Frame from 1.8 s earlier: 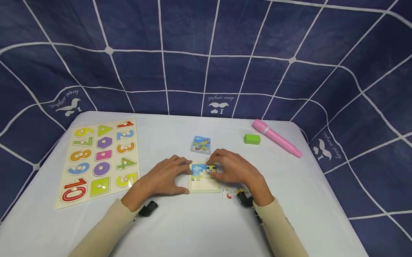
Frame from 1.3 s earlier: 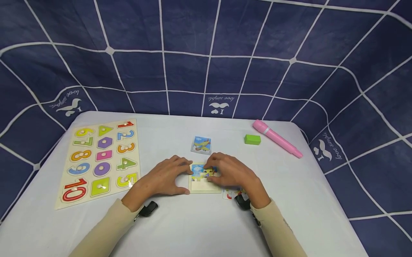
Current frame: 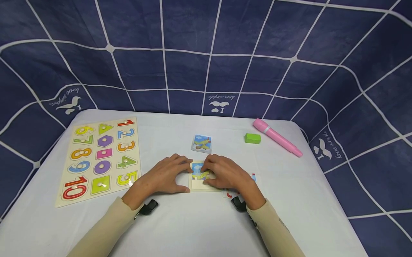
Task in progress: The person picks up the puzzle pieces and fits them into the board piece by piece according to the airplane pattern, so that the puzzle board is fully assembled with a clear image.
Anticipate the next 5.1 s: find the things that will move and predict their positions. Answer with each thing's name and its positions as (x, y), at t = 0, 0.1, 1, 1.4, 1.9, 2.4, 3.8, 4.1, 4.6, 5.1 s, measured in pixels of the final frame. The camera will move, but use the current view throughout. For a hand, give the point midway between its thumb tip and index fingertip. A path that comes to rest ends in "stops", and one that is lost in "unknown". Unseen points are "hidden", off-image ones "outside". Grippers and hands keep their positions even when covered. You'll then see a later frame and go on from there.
blue and yellow jigsaw piece: (253, 177) (253, 177) (253, 177) (253, 177) (253, 177) (250, 177) (248, 175) (243, 173) (233, 173) (226, 172)
right hand: (200, 179) (200, 180) (222, 176) (231, 177) (241, 179) (250, 180) (248, 179) (243, 177) (233, 176) (225, 175)

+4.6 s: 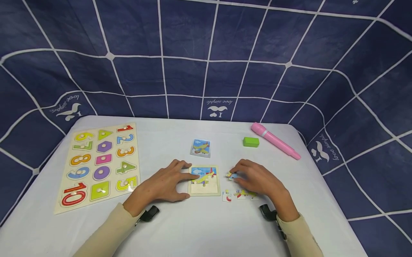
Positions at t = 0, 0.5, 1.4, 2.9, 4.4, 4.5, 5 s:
blue and yellow jigsaw piece: (232, 176) (225, 176) (216, 179) (213, 180) stops
right hand: (232, 180) (224, 179) (213, 182) (211, 184) (222, 188) (224, 189) (225, 194)

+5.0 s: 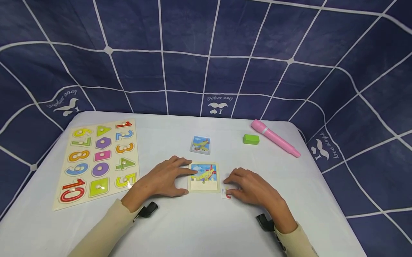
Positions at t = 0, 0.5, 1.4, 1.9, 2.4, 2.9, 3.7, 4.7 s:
white jigsaw piece with red mark: (227, 193) (226, 193) (225, 193) (222, 190) (214, 186) (207, 185) (199, 185) (196, 186)
right hand: (224, 191) (223, 197) (222, 195) (218, 193) (210, 189) (203, 187) (195, 188) (191, 189)

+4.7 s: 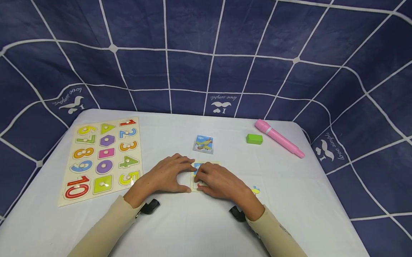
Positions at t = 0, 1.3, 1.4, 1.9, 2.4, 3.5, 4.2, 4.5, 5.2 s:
red, yellow and white jigsaw piece: hidden hidden hidden hidden (242, 192) (242, 192) (242, 191) (240, 188) (228, 180)
right hand: (194, 187) (214, 185) (216, 185) (228, 185) (233, 187) (242, 194) (243, 194) (240, 191) (227, 183)

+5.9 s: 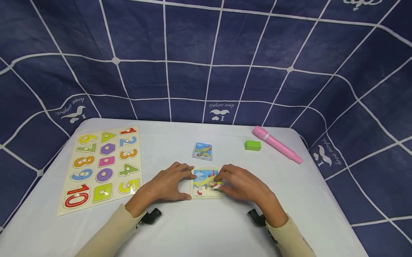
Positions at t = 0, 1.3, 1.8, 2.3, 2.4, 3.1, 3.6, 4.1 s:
red, yellow and white jigsaw piece: (217, 186) (208, 191) stops
right hand: (215, 188) (206, 195) (204, 196) (204, 196) (205, 195) (219, 192) (227, 193) (233, 194)

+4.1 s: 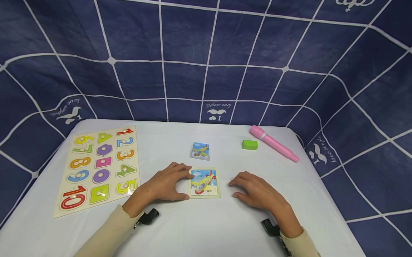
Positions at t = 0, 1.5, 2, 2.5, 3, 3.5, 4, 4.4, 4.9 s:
white jigsaw piece with yellow wingtip: hidden (253, 197) (253, 196) (250, 194) (243, 191) (231, 190) (222, 189) (218, 188) (215, 189)
right hand: (231, 193) (250, 202) (249, 200) (247, 198) (239, 195) (227, 195) (218, 194) (213, 192) (211, 193)

